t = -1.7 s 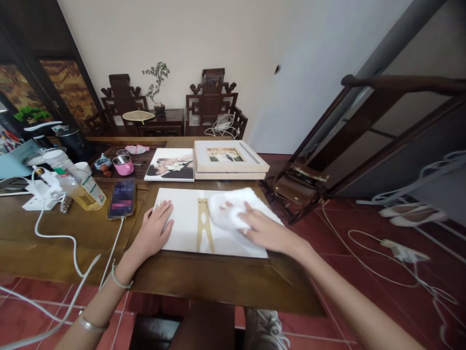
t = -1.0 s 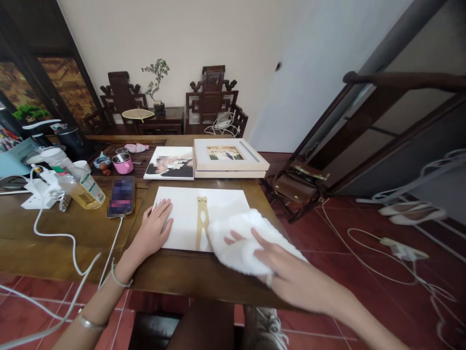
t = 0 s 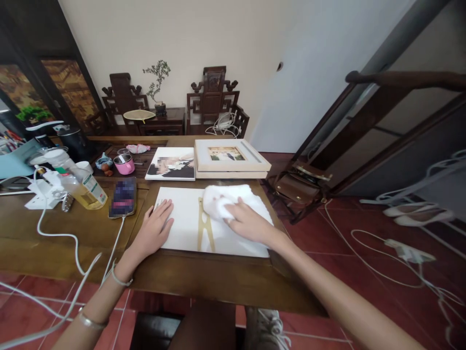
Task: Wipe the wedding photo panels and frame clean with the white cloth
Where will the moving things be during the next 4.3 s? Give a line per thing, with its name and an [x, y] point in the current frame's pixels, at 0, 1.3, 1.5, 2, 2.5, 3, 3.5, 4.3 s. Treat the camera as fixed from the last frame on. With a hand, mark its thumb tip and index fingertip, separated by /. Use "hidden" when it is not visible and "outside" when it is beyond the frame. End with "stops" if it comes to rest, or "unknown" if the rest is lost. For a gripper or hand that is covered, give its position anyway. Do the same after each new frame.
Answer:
white cloth: [232, 203] [209, 257] [200, 212] [205, 256] [183, 201] [206, 206] [202, 189] [233, 193]
left hand: [171, 219]/[175, 205] [169, 218]/[176, 205] [168, 218]/[175, 205] [168, 219]/[175, 205] [150, 202]/[155, 190] [171, 218]/[176, 207] stops
right hand: [227, 217]/[222, 221] [186, 307]/[179, 287] [191, 231]/[182, 222] [181, 302]/[176, 280] [171, 227]/[165, 217] [195, 222]/[189, 218] [196, 194]/[194, 197] [231, 205]/[228, 209]

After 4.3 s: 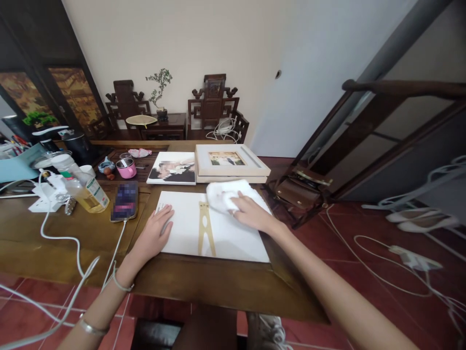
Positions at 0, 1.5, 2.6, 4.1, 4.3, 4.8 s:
white cloth: [233, 197] [240, 223] [213, 217] [182, 210] [184, 247] [183, 193]
left hand: [171, 223]/[176, 212] [172, 223]/[177, 212] [170, 222]/[176, 209] [150, 205]/[154, 194] [151, 206]/[159, 196] [172, 222]/[179, 213]
right hand: [231, 209]/[228, 214] [246, 244]/[240, 249] [199, 243]/[192, 232] [170, 240]/[164, 229] [174, 285]/[165, 277] [176, 204]/[171, 206]

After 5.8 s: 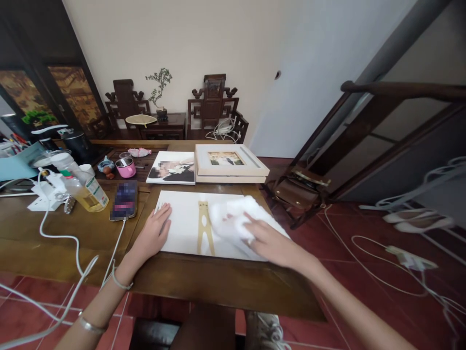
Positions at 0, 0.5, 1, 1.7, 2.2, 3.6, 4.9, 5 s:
white cloth: [240, 220] [243, 225] [234, 234] [221, 249] [213, 222] [207, 198] [221, 198] [239, 199]
right hand: [248, 238]/[240, 241] [251, 251]/[237, 253] unknown

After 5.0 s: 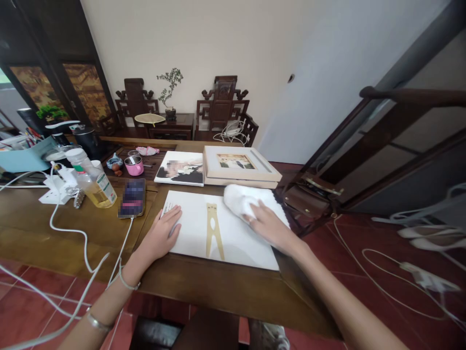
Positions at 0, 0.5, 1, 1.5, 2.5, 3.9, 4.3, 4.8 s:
white cloth: [250, 204] [246, 218] [259, 251] [243, 198] [245, 203] [244, 217] [224, 237] [218, 202]
right hand: [245, 218]/[239, 218] [252, 238]/[244, 235] [272, 281]/[256, 282] [245, 206]/[237, 206] [237, 223]/[233, 222] [236, 230]/[232, 233] [209, 269]/[201, 262] [200, 218]/[195, 211]

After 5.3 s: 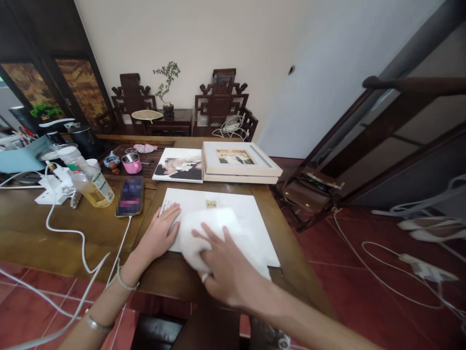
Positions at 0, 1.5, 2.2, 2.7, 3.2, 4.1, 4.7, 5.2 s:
white cloth: [218, 239] [242, 198] [242, 197] [224, 249] [219, 200] [186, 209] [203, 196] [241, 196]
left hand: [177, 223]/[185, 210] [175, 223]/[183, 213] [176, 223]/[182, 212] [176, 223]/[182, 212] [174, 221]/[182, 210] [156, 205]/[161, 192] [176, 222]/[182, 209] [175, 222]/[182, 210]
right hand: [202, 275]/[194, 262] [233, 204]/[229, 205] [228, 205]/[224, 208] [229, 284]/[214, 276] [201, 218]/[197, 210] [176, 243]/[172, 231] [184, 207]/[182, 206] [230, 205]/[226, 208]

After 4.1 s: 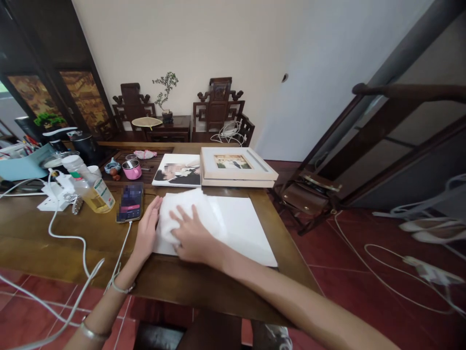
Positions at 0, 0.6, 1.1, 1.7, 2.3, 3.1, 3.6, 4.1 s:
white cloth: [185, 214] [201, 201] [239, 201] [243, 217] [259, 271] [253, 255] [216, 205] [210, 224]
left hand: [156, 210]/[161, 198] [176, 226]/[181, 214] stops
right hand: [176, 247]/[172, 236] [183, 212]/[181, 211] [228, 209]/[225, 212] [244, 240]/[239, 242] [268, 307]/[259, 313] [255, 280]/[250, 283] [198, 220]/[196, 215] [204, 251]/[200, 247]

